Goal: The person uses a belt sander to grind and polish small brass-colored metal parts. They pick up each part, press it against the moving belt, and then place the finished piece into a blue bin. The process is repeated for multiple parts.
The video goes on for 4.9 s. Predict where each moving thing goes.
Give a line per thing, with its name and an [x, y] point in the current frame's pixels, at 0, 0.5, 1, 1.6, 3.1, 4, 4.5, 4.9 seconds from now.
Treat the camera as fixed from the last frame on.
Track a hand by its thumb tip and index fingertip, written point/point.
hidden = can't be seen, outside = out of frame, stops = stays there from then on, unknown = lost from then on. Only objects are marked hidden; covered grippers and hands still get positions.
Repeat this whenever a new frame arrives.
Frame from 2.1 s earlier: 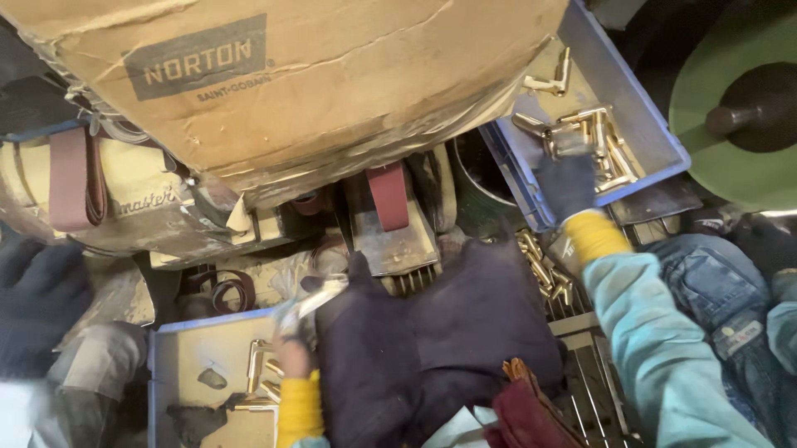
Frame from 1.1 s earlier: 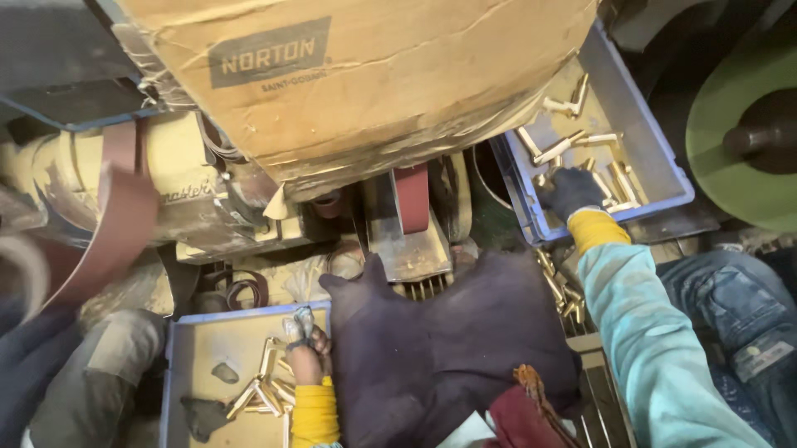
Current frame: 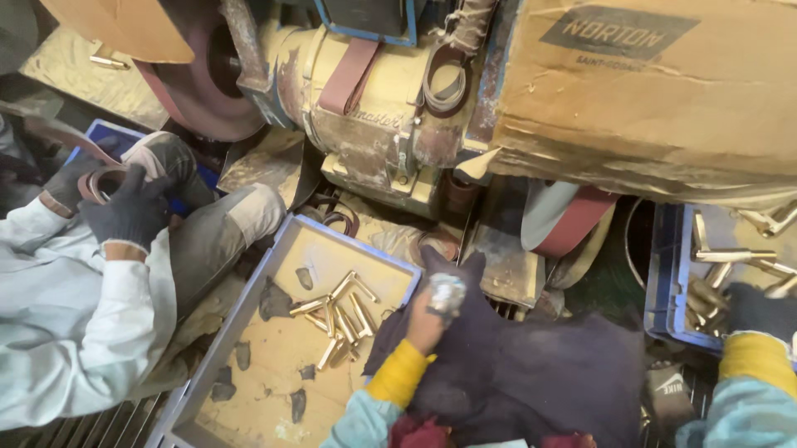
brass lever handle: [707, 299] [571, 327] [531, 301] [533, 291] [550, 309] [539, 271] [521, 269] [513, 265]
left hand: [446, 296]/[454, 289] [546, 312]/[556, 300] [532, 281]/[542, 272] [534, 271]/[543, 266] [533, 276]/[538, 284] [517, 271]/[518, 271] [496, 268]/[499, 269] [488, 266]/[489, 267]
right hand: [718, 293]/[752, 297] [585, 327]/[598, 321] [531, 326]/[534, 315] [521, 316]/[528, 309] [564, 306]/[555, 296] [567, 262]/[557, 259] [524, 278]/[534, 261] [523, 263]/[532, 248]

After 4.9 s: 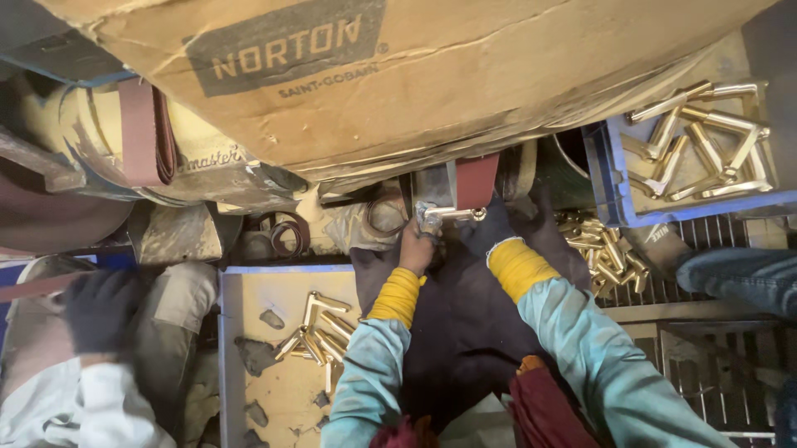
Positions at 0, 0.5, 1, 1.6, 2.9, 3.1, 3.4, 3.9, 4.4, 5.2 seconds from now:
brass lever handle: [457, 213] [488, 211] [506, 292] [487, 213] [471, 211] [468, 210] [468, 212] [483, 216] [478, 215] [481, 229]
left hand: [435, 222]/[438, 221] [467, 209]/[469, 210] [468, 283]/[460, 261] [442, 209]/[450, 204] [437, 222]/[439, 208] [434, 219]/[437, 206] [434, 214]/[435, 207] [433, 218]/[433, 209] [433, 217]/[431, 212] [443, 213]/[451, 206]
right hand: [463, 210]/[466, 189] [505, 184]/[500, 185] [527, 290]/[524, 273] [514, 206]/[505, 202] [497, 203]/[491, 212] [492, 204]/[487, 209] [494, 209]/[487, 208] [502, 212]/[492, 216] [495, 208]/[486, 203] [505, 223]/[500, 219]

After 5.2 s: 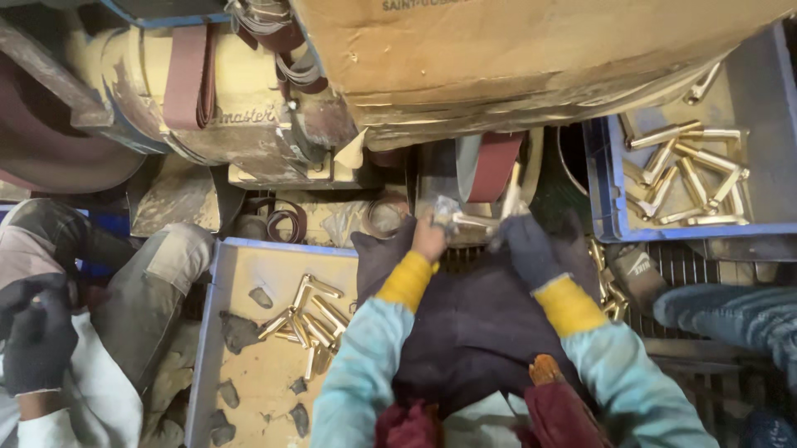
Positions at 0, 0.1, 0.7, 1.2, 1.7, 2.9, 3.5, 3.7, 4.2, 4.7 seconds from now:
brass lever handle: [488, 220] [499, 231] [494, 206] [499, 207] [517, 225] [310, 309] [323, 322] [323, 322] hidden hidden
brass lever handle: hidden hidden hidden hidden hidden [646, 179] [640, 229] [545, 269] [475, 244] [478, 242]
left hand: [447, 212]/[456, 206] [456, 231]/[461, 220] [476, 213]/[477, 213] [479, 216]/[484, 209] [474, 229]/[477, 220] [318, 302]/[339, 300] [512, 282]/[513, 262] [508, 267]/[514, 242] [461, 221]/[471, 206] [469, 219]/[480, 220]
right hand: [507, 226]/[502, 222] [512, 234]/[510, 231] [510, 199]/[507, 207] [518, 202]/[512, 207] [509, 234]/[505, 231] [638, 157]/[673, 162] [667, 222]/[668, 216] [561, 269]/[568, 250] [484, 268]/[490, 247] [490, 261]/[495, 235]

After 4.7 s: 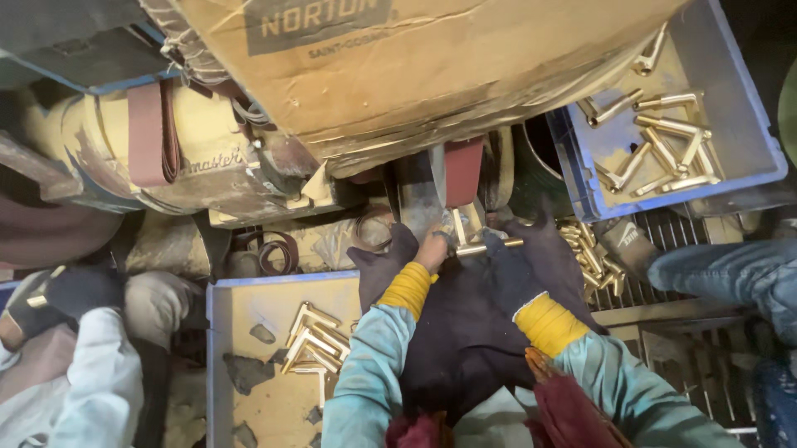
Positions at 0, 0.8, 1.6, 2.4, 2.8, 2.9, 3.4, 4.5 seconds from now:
brass lever handle: [466, 243] [468, 218] [466, 217] [443, 217] [448, 216] [457, 214] [483, 254] [465, 210]
left hand: [454, 221]/[464, 220] [448, 199]/[460, 203] [446, 226]/[449, 221] [425, 227]/[428, 224] [433, 222]/[435, 224] [440, 220]/[442, 220] [455, 258]/[457, 243] [428, 212]/[436, 212]
right hand: [479, 260]/[480, 233] [462, 236]/[468, 212] [473, 223]/[481, 191] [448, 223]/[453, 196] [470, 186]/[462, 189] [468, 198]/[467, 188] [518, 247]/[513, 251] [489, 204]/[483, 213]

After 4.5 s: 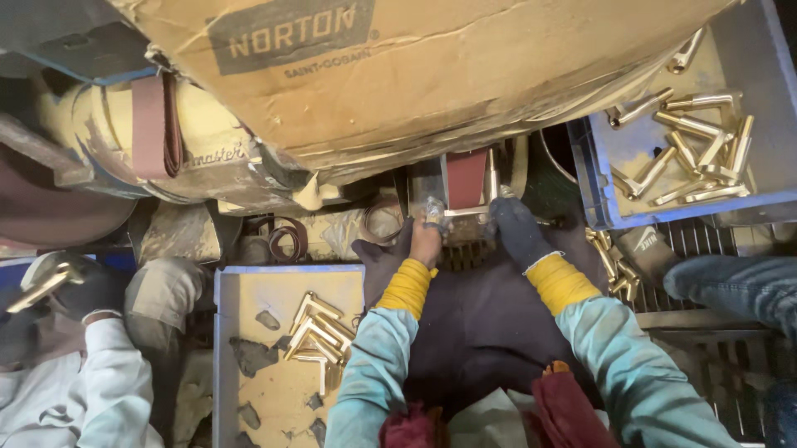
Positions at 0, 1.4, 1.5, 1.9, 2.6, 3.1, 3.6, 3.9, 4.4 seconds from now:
brass lever handle: [473, 209] [459, 220] [458, 218] [456, 214] [463, 214] [460, 212] [486, 228] [480, 209] [481, 209]
left hand: [435, 209]/[444, 209] [428, 222]/[430, 219] [428, 220]/[430, 217] [424, 214]/[428, 209] [425, 222]/[425, 217] [431, 211]/[442, 218] [451, 250]/[451, 230] [454, 225]/[456, 213] [462, 220]/[468, 214]
right hand: [498, 205]/[491, 213] [490, 214]/[483, 219] [488, 216]/[483, 219] [484, 208]/[476, 215] [486, 211]/[479, 219] [487, 206]/[483, 208] [502, 239]/[499, 236] [498, 209]/[494, 207] [505, 210]/[496, 201]

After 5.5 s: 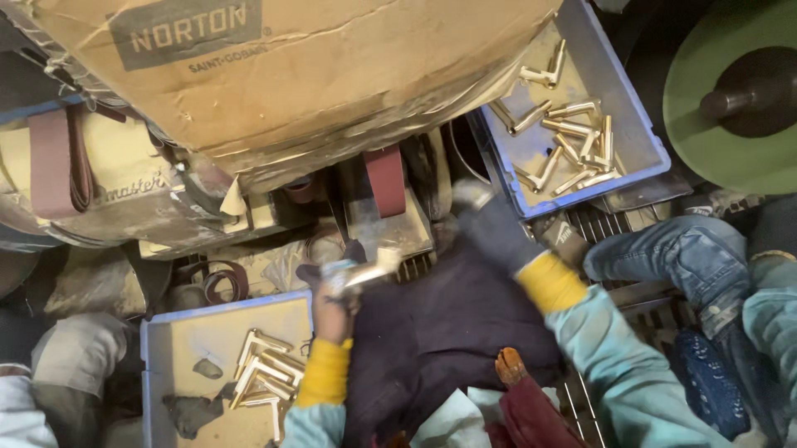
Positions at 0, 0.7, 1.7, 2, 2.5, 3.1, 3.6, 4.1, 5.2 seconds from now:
brass lever handle: [371, 270] [268, 385] hidden hidden hidden hidden hidden hidden hidden
brass lever handle: hidden [538, 174] [413, 260] [407, 259] [417, 254] [407, 225] [433, 287] [406, 222] [396, 229]
left hand: [336, 280]/[346, 274] [257, 380]/[277, 373] [393, 245]/[395, 231] [391, 235]/[399, 229] [394, 230]/[407, 228] [391, 218]/[403, 214] [397, 276]/[402, 264] [390, 235]/[393, 232] [378, 242]/[380, 237]
right hand: [474, 220]/[468, 213] [535, 156]/[556, 150] [431, 269]/[425, 250] [425, 265]/[415, 264] [419, 253]/[420, 240] [417, 212]/[406, 216] [454, 261]/[444, 252] [426, 191]/[413, 205] [416, 198]/[404, 207]

